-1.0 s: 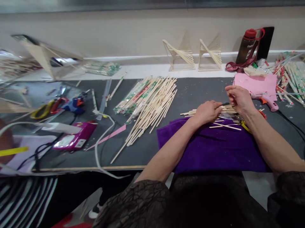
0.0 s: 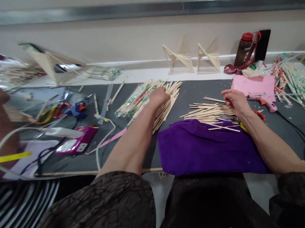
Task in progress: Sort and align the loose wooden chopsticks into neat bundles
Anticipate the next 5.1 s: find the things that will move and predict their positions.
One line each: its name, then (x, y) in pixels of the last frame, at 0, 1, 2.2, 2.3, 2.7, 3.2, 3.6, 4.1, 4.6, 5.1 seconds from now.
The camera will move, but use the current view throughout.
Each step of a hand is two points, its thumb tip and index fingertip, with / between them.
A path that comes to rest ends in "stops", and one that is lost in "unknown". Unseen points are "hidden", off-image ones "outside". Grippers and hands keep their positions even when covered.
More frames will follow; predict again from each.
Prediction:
small bunch of wooden chopsticks: (164, 96) (152, 55) (209, 91) (211, 94) (212, 97) (223, 99) (217, 102) (210, 97) (208, 98) (207, 99)
left hand: (169, 98)/(167, 95) (153, 64)/(153, 67) (211, 95)/(212, 95) (213, 97)/(212, 98) (212, 99)/(212, 102) (177, 97)/(176, 99) (208, 98)/(207, 99) (214, 99)/(213, 103) (211, 100)/(209, 107) (212, 103)/(209, 108)
right hand: (225, 97)/(223, 94) (223, 98)/(221, 96) (229, 88)/(232, 91) (226, 91)/(228, 92) (223, 90)/(224, 93) (225, 89)/(223, 92) (217, 92)/(215, 96) (217, 94)/(218, 98) (216, 95)/(215, 98) (215, 98)/(214, 99)

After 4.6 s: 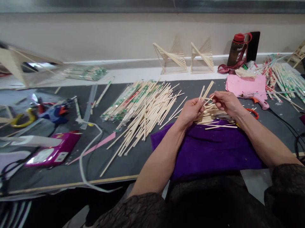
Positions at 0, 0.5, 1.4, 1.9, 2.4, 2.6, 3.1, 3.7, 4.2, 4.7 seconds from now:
small bunch of wooden chopsticks: (203, 98) (202, 98) (199, 97) (200, 95) (205, 104) (206, 104) (204, 105) (208, 107) (197, 102) (193, 99)
left hand: (206, 99)/(205, 107) (208, 102)/(205, 107) (201, 102)/(204, 101) (200, 100)/(202, 102) (209, 105)/(211, 113) (209, 105)/(210, 110) (208, 105)/(209, 111) (211, 106)/(212, 113) (203, 99)/(205, 103) (197, 95)/(198, 98)
right hand: (212, 93)/(211, 97) (210, 97)/(209, 98) (215, 92)/(214, 97) (210, 98)/(210, 97) (208, 98)/(210, 101) (208, 100)/(209, 103) (209, 103)/(209, 106) (210, 97)/(210, 98) (216, 93)/(219, 96) (206, 108)/(205, 107)

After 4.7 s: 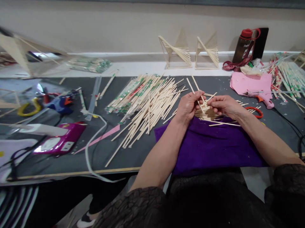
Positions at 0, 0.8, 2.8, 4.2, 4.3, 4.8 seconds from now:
small bunch of wooden chopsticks: (197, 94) (211, 105) hidden hidden hidden hidden
handful of wooden chopsticks: hidden hidden (158, 83) (208, 93) (212, 92) (212, 98)
left hand: (202, 91)/(203, 94) (215, 101)/(217, 103) (162, 84)/(163, 86) (216, 94)/(217, 96) (220, 94)/(220, 95) (218, 101)/(221, 99)
right hand: (210, 104)/(210, 104) (221, 91)/(220, 91) (218, 95)/(216, 96) (218, 86)/(216, 95) (217, 89)/(216, 97) (232, 77)/(231, 83)

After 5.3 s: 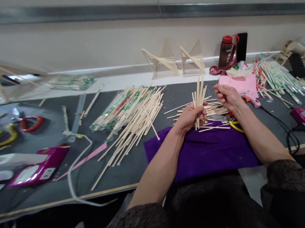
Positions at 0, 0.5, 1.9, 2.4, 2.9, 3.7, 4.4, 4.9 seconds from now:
handful of wooden chopsticks: (199, 104) (190, 104) (189, 103) (191, 104) (191, 103) (192, 97) (197, 106) (179, 102)
left hand: (205, 106)/(207, 104) (197, 104)/(198, 99) (197, 104)/(198, 102) (198, 103)/(199, 102) (198, 104)/(199, 102) (196, 108)/(198, 108) (199, 105)/(205, 106) (184, 98)/(184, 99)
right hand: (215, 86)/(216, 88) (215, 86)/(216, 87) (238, 51)/(235, 53) (235, 60)/(237, 61) unknown

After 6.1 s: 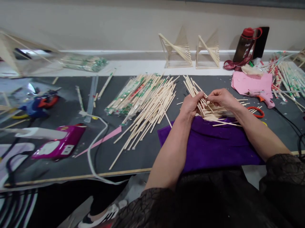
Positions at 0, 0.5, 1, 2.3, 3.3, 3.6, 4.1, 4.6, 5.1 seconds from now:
handful of wooden chopsticks: (196, 95) (196, 96) (194, 93) (189, 93) (187, 91) (191, 92) (196, 95) stops
left hand: (206, 92)/(202, 95) (207, 92)/(202, 98) (203, 89)/(202, 93) (192, 88)/(196, 85) (189, 85)/(194, 82) (196, 87)/(198, 90) (204, 90)/(204, 92) (202, 87)/(202, 90) (199, 87)/(202, 89)
right hand: (206, 99)/(210, 102) (205, 99)/(210, 103) (208, 94)/(213, 97) (204, 101)/(203, 104) (203, 101)/(205, 105) (209, 96)/(211, 100) (215, 93)/(213, 96) (213, 93)/(211, 98) (215, 92)/(211, 94)

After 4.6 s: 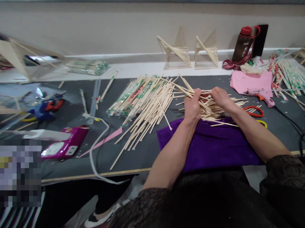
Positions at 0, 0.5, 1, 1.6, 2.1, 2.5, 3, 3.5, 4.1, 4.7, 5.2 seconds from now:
handful of wooden chopsticks: (194, 94) (195, 96) (190, 96) (193, 98) (194, 97) (193, 97) (193, 95) (185, 98) (177, 94) (186, 95) (193, 96)
left hand: (200, 87)/(199, 91) (197, 88)/(200, 89) (197, 85)/(196, 93) (200, 92)/(200, 99) (202, 91)/(202, 99) (202, 89)/(200, 98) (200, 90)/(199, 94) (182, 88)/(185, 87) (177, 90)/(175, 87) (188, 87)/(192, 85) (200, 91)/(202, 93)
right hand: (211, 93)/(209, 98) (213, 92)/(210, 94) (214, 90)/(213, 91) (207, 98)/(209, 101) (206, 101)/(210, 103) (205, 101)/(207, 103) (205, 101)/(209, 102) (209, 94)/(213, 95) (205, 102)/(206, 104) (203, 96)/(211, 101) (204, 99)/(209, 102)

